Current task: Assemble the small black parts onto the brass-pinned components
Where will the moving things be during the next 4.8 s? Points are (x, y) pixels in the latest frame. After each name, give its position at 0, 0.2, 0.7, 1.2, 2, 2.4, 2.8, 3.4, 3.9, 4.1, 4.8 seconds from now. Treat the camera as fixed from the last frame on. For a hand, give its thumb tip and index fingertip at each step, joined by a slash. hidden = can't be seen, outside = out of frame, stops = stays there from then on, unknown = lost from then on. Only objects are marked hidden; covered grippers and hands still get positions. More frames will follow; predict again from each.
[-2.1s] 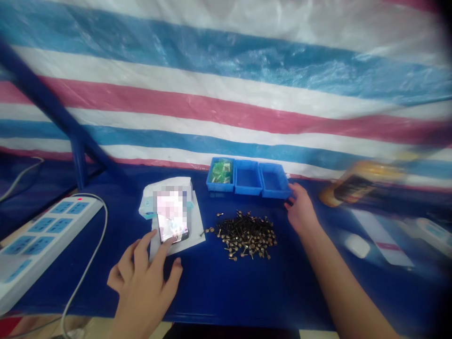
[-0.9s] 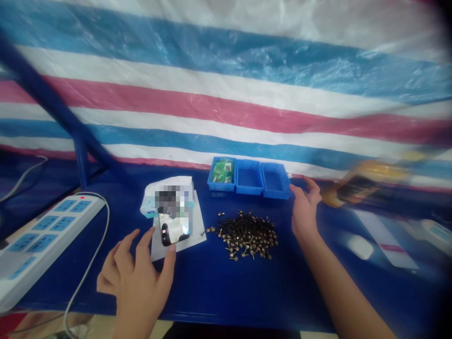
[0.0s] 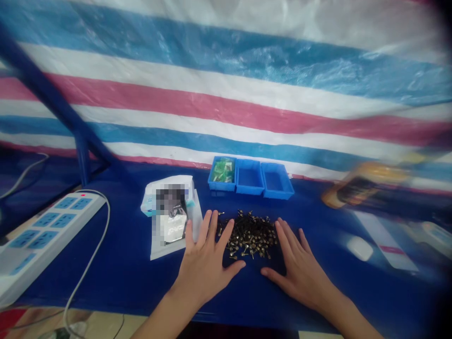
left hand: (240, 257)/(233, 220) (244, 255)/(238, 221) (250, 258)/(254, 223) (253, 253)/(260, 222) (252, 244)/(261, 222) (250, 246)/(250, 223) (251, 254)/(253, 230) (252, 256)/(259, 236) (251, 254)/(249, 228) (252, 256)/(252, 231) (253, 261)/(252, 236)

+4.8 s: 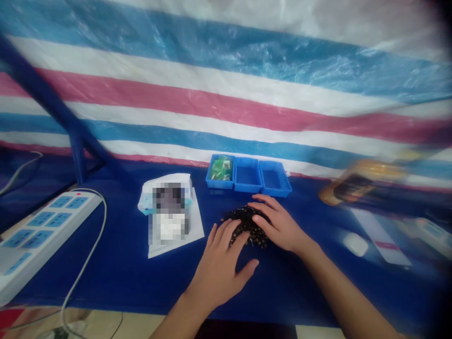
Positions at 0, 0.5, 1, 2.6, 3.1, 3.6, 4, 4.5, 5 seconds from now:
blue plastic bin: (220, 172) (220, 172) (221, 170) (299, 197) (305, 200) (311, 203) (310, 199) hidden hidden
bunch of small green plastic bags: (221, 169) (221, 169) (221, 166) (297, 195) (294, 202) (290, 209) (282, 211) stops
left hand: (250, 257)/(249, 234) (241, 239)/(242, 219) (221, 187)/(225, 182) (275, 227)/(282, 216) (210, 229)/(214, 223) (220, 233)/(223, 224) (223, 234)/(224, 223) (227, 234)/(226, 219) (289, 246)/(277, 202)
right hand: (256, 218)/(249, 205) (256, 217)/(248, 206) (257, 215)/(251, 203) (334, 181)/(303, 173) unknown

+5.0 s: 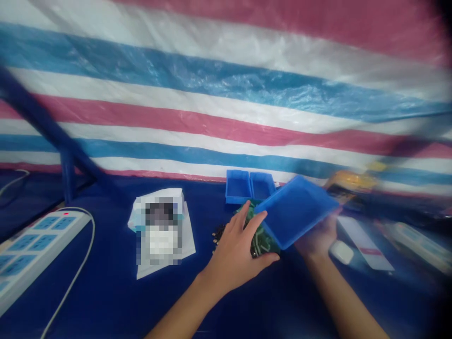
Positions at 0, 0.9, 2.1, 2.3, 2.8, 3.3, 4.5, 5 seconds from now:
small green plastic bag: hidden hidden hidden hidden hidden (247, 206) (258, 214) (263, 205)
left hand: (276, 258)/(264, 215) (218, 197)/(212, 193) (198, 232)/(207, 220) (207, 233)/(213, 223) (216, 234)/(220, 223) (245, 212)/(242, 203) (219, 231)/(218, 221) (156, 275)/(147, 262)

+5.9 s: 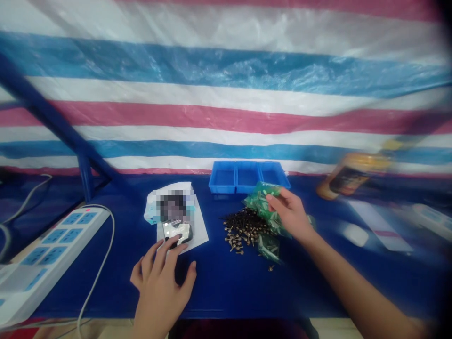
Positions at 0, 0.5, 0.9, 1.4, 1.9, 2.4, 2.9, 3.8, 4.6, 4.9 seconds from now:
small green plastic bag: (266, 194) (267, 192) (268, 191) (255, 198) (253, 204) (254, 204) (255, 202) (253, 202) (246, 191) (221, 180)
left hand: (190, 260)/(188, 246) (194, 258)/(187, 235) (195, 258)/(188, 235) (233, 201)/(234, 198) (249, 202)/(248, 204) (251, 206)/(250, 207) (252, 208)/(249, 215) (248, 204)/(249, 206) (239, 187)/(237, 182) (209, 163)/(208, 156)
right hand: (268, 196)/(273, 204) (269, 195)/(275, 205) (269, 195)/(277, 205) (267, 207)/(258, 192) (257, 211)/(254, 199) (256, 212)/(254, 212) (259, 211)/(255, 207) (266, 202)/(261, 198) (268, 198)/(263, 193) (268, 199)/(263, 198)

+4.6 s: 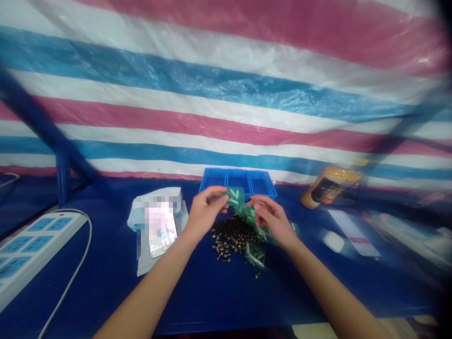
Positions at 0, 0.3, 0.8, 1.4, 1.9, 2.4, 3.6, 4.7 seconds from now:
small green plastic bag: (235, 198) (212, 186) (218, 185) (213, 181) stops
small green plastic bag: hidden hidden hidden hidden hidden (256, 206) (252, 216) (246, 211)
left hand: (229, 194)/(227, 189) (200, 169)/(200, 162) (211, 187)/(214, 189) (223, 191)/(232, 184) (231, 214)/(239, 213) (241, 219)/(243, 215) (246, 218)/(245, 217) (245, 215)/(243, 221)
right hand: (255, 204)/(251, 200) (255, 206)/(250, 205) (252, 208)/(248, 207) (258, 208)/(253, 206) (253, 216)/(251, 200) (262, 202)/(261, 198) (247, 221)/(250, 223) (248, 217)/(253, 222)

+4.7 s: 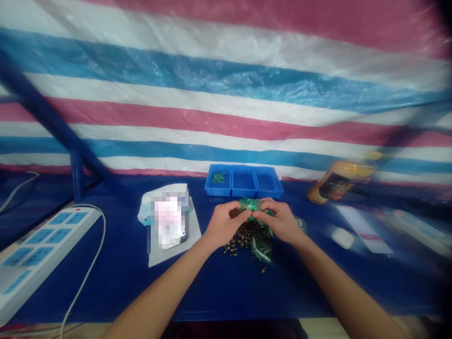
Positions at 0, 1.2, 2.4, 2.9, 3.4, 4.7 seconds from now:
small green plastic bag: (251, 207) (224, 177) (220, 177) (220, 177) (220, 177) hidden
small green plastic bag: hidden hidden (251, 208) (251, 211) (252, 208) (221, 177)
left hand: (250, 211)/(248, 217) (217, 176)/(223, 176) (250, 214)/(249, 216) (252, 218)/(248, 221) (252, 216)/(249, 219) (213, 177)/(210, 174)
right hand: (254, 213)/(259, 218) (259, 217)/(258, 203) (255, 214)/(253, 211) (254, 215)/(253, 214) (253, 215)/(253, 213) (262, 201)/(259, 198)

